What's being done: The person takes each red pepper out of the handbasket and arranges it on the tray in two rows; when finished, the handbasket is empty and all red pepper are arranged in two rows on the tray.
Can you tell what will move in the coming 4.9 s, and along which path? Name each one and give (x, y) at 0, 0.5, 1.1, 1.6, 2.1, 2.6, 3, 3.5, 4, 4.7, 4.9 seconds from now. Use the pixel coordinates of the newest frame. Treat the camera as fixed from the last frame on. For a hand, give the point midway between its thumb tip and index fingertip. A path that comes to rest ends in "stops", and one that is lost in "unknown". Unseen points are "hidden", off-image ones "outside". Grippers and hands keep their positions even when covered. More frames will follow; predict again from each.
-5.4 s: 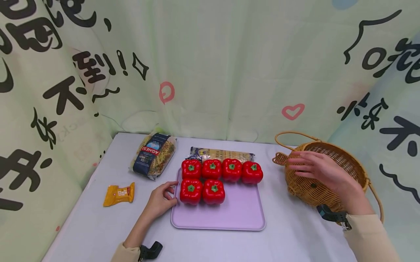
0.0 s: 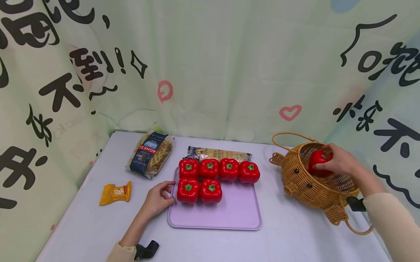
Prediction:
red bell pepper: (321, 163) (321, 163) (320, 161) (318, 159) (322, 157) (319, 158) (317, 160) (304, 164) (286, 170) (266, 178) (262, 179)
right hand: (321, 156) (320, 155) (323, 152) (323, 151) (329, 150) (327, 152) (326, 154) (311, 158) (293, 164) (271, 173) (267, 173)

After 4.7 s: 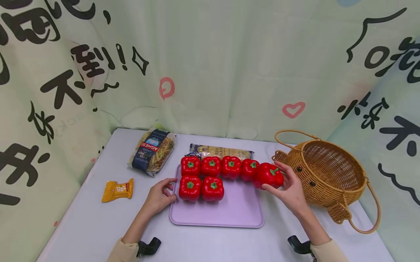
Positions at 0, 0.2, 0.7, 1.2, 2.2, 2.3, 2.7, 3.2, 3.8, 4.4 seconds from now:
red bell pepper: (268, 177) (264, 178) (251, 184) (241, 187) (236, 188) stops
right hand: (274, 171) (270, 171) (256, 179) (246, 183) (239, 185) (239, 185) (238, 185) (243, 183) (257, 180) (266, 191)

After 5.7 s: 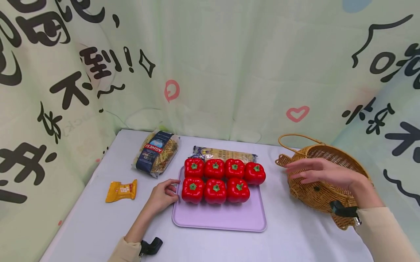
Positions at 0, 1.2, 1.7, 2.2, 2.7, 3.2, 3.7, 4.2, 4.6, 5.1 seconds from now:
red bell pepper: hidden hidden (320, 177) (319, 175) (321, 167) (325, 166) (328, 169) (332, 169) (333, 166) (324, 171)
right hand: (298, 171) (314, 161) (311, 164) (314, 166) (322, 157) (326, 156) (332, 164) (340, 162) (340, 163) (330, 169)

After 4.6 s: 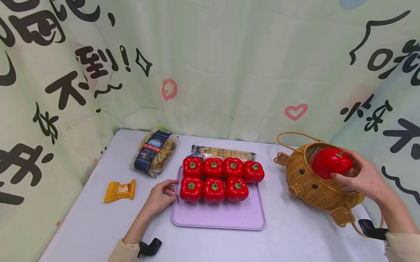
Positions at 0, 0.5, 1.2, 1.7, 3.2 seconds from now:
red bell pepper: (331, 164) (322, 169) (298, 179) (281, 184) (259, 192)
right hand: (338, 161) (328, 167) (305, 177) (290, 183) (266, 190)

